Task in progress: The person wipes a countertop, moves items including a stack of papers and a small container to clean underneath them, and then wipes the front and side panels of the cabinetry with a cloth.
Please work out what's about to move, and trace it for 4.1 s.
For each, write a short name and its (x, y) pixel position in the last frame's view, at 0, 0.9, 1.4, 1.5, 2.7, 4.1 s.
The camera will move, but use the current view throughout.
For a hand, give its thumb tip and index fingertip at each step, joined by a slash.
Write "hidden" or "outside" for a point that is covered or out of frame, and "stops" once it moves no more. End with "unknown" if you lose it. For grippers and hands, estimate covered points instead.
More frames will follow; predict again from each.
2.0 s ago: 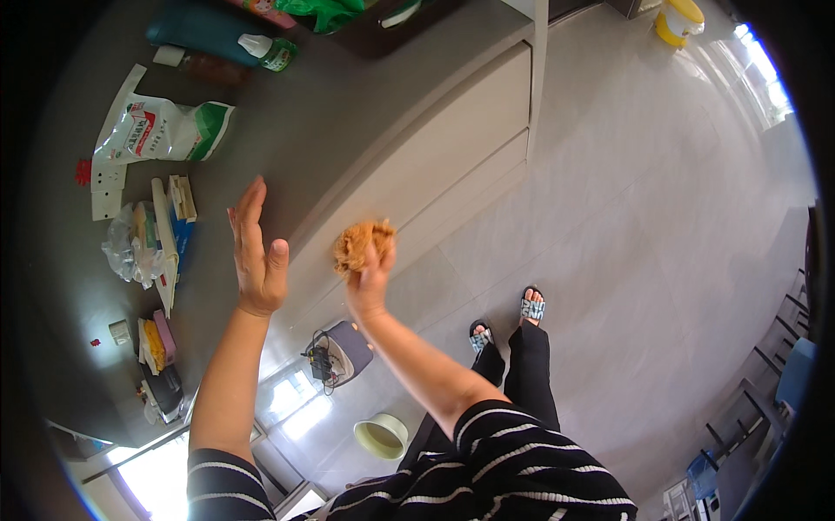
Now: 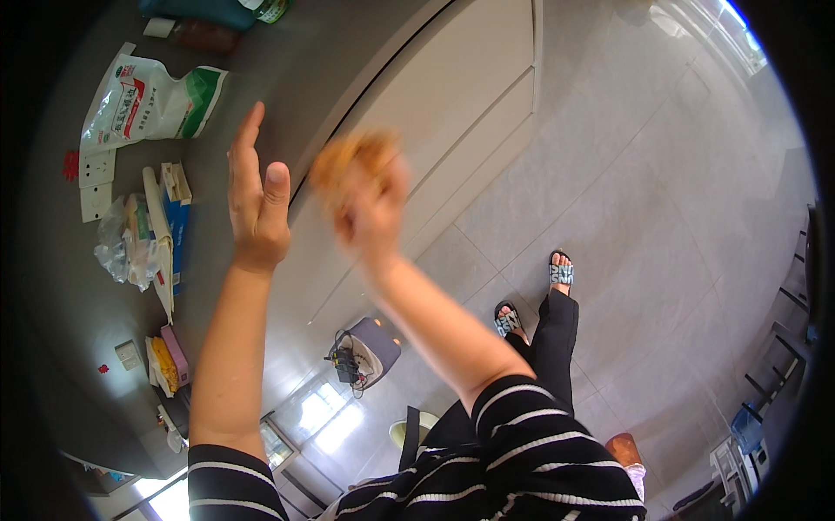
orange cleaning cloth: (352, 167) (430, 215) (425, 200) (440, 182) (464, 159) (449, 171)
left hand: (277, 167)/(257, 110) (305, 192)/(289, 119) stops
right hand: (353, 164)/(354, 155) (441, 205)/(461, 193) (424, 204)/(431, 177) (434, 195)/(441, 168) (481, 169)/(465, 135) (443, 188)/(450, 161)

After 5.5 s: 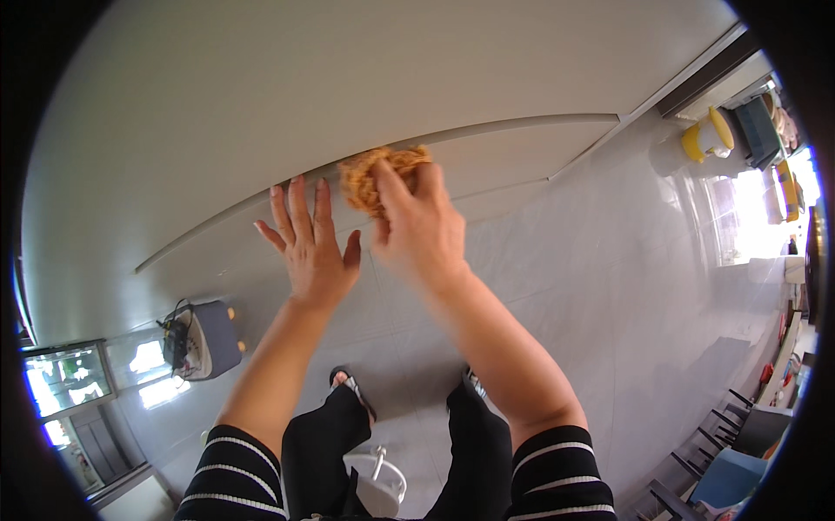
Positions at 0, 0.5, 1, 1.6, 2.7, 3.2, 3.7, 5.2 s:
orange cleaning cloth: (380, 178) (610, 145) (375, 155) (358, 180) (641, 130) (466, 127) (300, 174) (127, 276)
left hand: (347, 231)/(315, 180) (335, 208)/(322, 174) (357, 276)/(356, 255) (310, 382)/(309, 383) (307, 361)/(306, 359) (298, 272)/(276, 249) (318, 230)/(286, 196) (227, 276)/(193, 261)
right hand: (399, 210)/(396, 157) (611, 133)/(624, 109) (386, 187)/(378, 138) (381, 205)/(361, 162) (651, 116)/(669, 103) (447, 157)/(459, 123) (305, 202)/(289, 177) (136, 278)/(115, 287)

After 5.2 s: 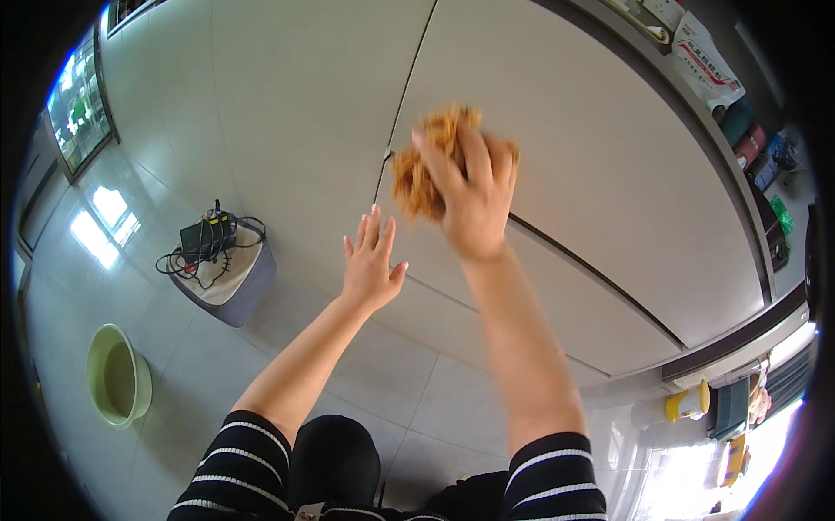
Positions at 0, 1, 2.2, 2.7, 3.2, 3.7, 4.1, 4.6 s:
orange cleaning cloth: (441, 162) (499, 271) (546, 286) (665, 393) (622, 362) (556, 337) (553, 349) (465, 292)
left hand: (405, 266)/(396, 221) (482, 255)/(444, 224) (483, 276)/(456, 227) (488, 276)/(456, 226) (489, 275)/(453, 224) (485, 277)/(453, 226) (476, 283)/(453, 229) (439, 275)/(431, 230)
right hand: (430, 172)/(417, 144) (492, 283)/(517, 264) (538, 290)/(541, 277) (678, 380)/(677, 377) (644, 358)/(652, 359) (553, 330)/(564, 337) (560, 347)/(573, 346) (446, 293)/(443, 278)

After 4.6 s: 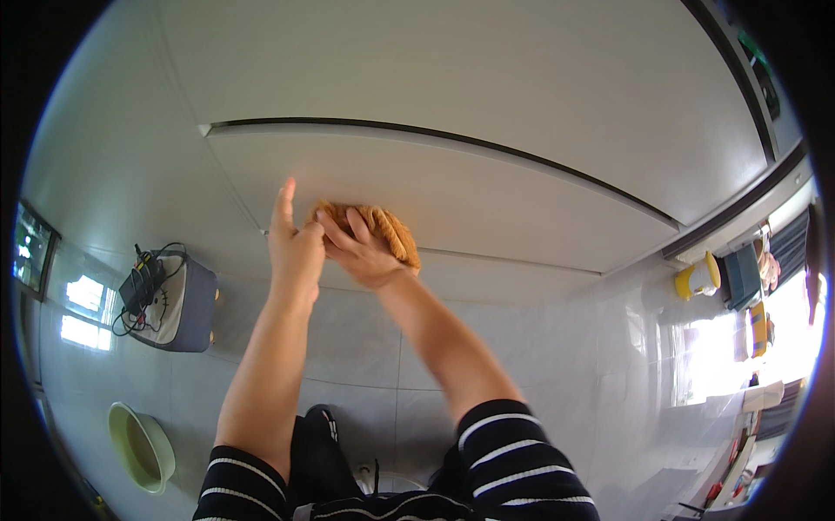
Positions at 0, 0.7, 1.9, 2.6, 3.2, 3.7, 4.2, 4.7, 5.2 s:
orange cleaning cloth: (372, 232) (424, 194) (546, 294) (488, 230) (377, 297) (279, 248) (484, 282) (444, 311) (364, 314)
left hand: (313, 230)/(290, 183) (316, 267)/(298, 239) (420, 298)/(416, 283) (326, 262)/(331, 263) (211, 276)/(219, 277) (246, 282)/(253, 283) (324, 242)/(333, 250) (345, 298)/(345, 307) (315, 272)/(328, 283)
right hand: (351, 241)/(339, 227) (405, 188)/(428, 169) (565, 283)/(572, 268) (460, 219)/(504, 222) (391, 309)/(370, 306) (274, 267)/(258, 257) (482, 292)/(479, 279) (462, 309)/(452, 298) (371, 317)/(357, 308)

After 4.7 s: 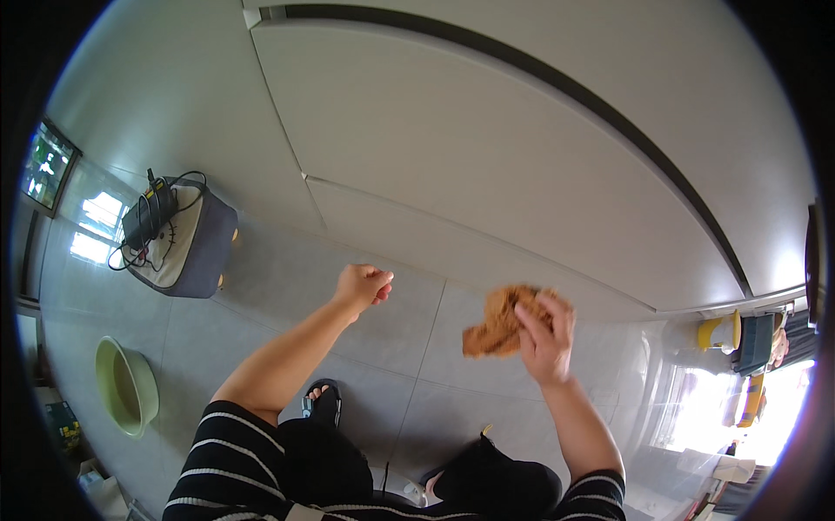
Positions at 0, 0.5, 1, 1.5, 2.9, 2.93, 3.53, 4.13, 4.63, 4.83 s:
orange cleaning cloth: (509, 320) (408, 295) (471, 258) (481, 281) (520, 289) (543, 287) (412, 234) (447, 256) (595, 314) (570, 302)
left hand: (391, 272)/(388, 282) (362, 235)/(374, 249) (357, 237)/(365, 248) (368, 241)/(375, 252) (373, 242)/(381, 254) (369, 241)/(377, 253) (354, 237)/(367, 244) (343, 243)/(351, 251) (387, 236)/(376, 214) (399, 253)/(384, 219)
right hand: (529, 322)/(523, 308) (416, 300)/(402, 287) (480, 269)/(476, 265) (499, 264)/(510, 265) (564, 280)/(558, 281) (583, 284)/(574, 282) (410, 226)/(424, 215) (444, 276)/(440, 267) (616, 316)/(625, 313) (581, 303)/(588, 292)

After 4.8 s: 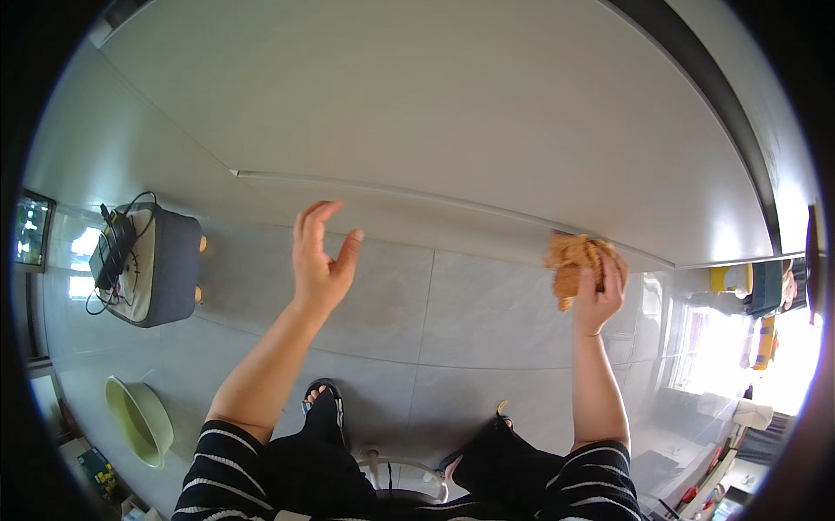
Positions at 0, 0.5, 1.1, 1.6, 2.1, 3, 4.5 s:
orange cleaning cloth: (577, 266) (390, 268) (376, 264) (407, 263) (270, 234) (417, 288) (421, 244)
left hand: (360, 237)/(336, 200) (371, 250)/(384, 236) (343, 245)/(377, 238) (379, 238)/(412, 240) (249, 238)/(265, 213) (408, 328)/(424, 303) (395, 226)/(386, 206)
right hand: (590, 266)/(597, 252) (441, 262)/(444, 233) (461, 256)/(459, 240) (454, 246)/(471, 221) (272, 207)/(263, 189) (416, 304)/(438, 268) (465, 244)/(446, 240)

